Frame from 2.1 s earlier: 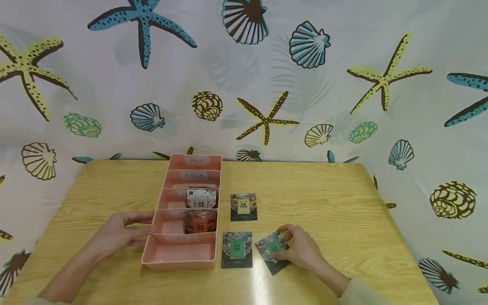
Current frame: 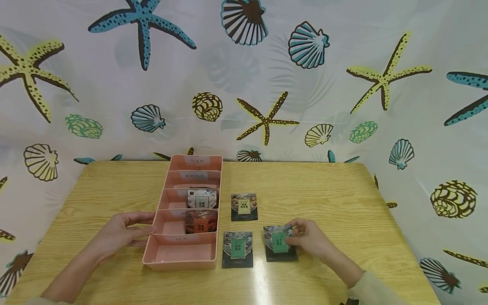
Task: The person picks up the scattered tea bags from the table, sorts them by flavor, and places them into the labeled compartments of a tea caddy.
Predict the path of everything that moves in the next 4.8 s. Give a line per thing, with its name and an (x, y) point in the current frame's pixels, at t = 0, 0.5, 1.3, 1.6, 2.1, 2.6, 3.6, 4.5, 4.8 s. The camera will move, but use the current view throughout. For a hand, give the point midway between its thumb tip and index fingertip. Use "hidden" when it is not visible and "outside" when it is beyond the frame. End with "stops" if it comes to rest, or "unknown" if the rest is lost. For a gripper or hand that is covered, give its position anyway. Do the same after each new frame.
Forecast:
dark tea bag with green label: (280, 243) (273, 235) (234, 231) (218, 231) (193, 235) (191, 240) (198, 249) stops
right hand: (268, 226) (263, 217) (230, 215) (216, 215) (197, 218) (193, 223) (224, 213) (239, 219) (238, 223)

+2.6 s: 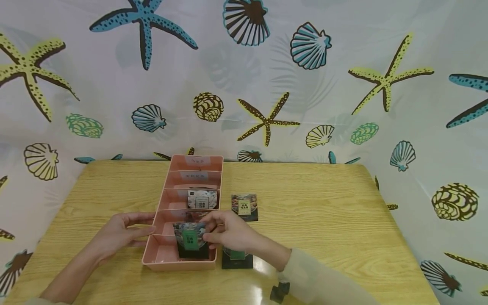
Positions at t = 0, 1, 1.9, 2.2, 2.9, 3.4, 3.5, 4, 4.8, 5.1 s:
dark tea bag with green label: (191, 241) (198, 250) stops
dark tea bag with green label: (237, 254) (237, 254) (237, 254) (237, 254) (238, 250) (237, 247) (235, 241) (236, 222) (209, 229) (197, 239)
right hand: (193, 223) (224, 213) (239, 220) (238, 223) (237, 228) (236, 224) (237, 221) (238, 203) (215, 208) (203, 215)

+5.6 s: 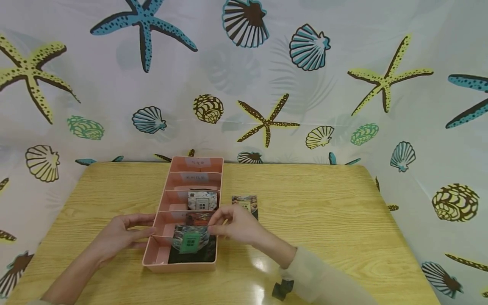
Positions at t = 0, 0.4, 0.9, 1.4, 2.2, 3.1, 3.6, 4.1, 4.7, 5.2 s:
dark tea bag with green label: (190, 243) (197, 236) (198, 249) stops
dark tea bag with yellow label: (245, 207) (245, 207) (245, 207) (245, 207) (245, 207) (245, 207) (244, 208) (243, 209) (245, 204) (243, 192)
right hand: (200, 221) (204, 220) (209, 215) (226, 194) (235, 185) (241, 189) (240, 191) (240, 193) (242, 188) (241, 178)

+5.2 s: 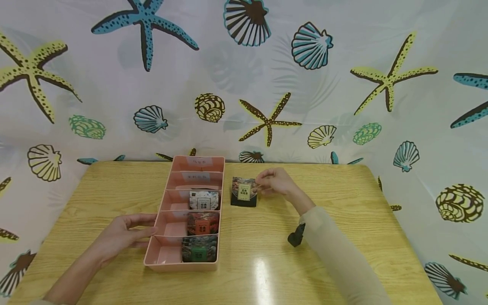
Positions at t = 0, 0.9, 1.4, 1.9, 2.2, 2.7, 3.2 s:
dark tea bag with yellow label: (244, 191) (237, 166) (233, 158) (217, 152) (210, 154) (205, 159) (209, 166)
right hand: (243, 177) (238, 155) (232, 144) (218, 140) (212, 143) (205, 147) (210, 148)

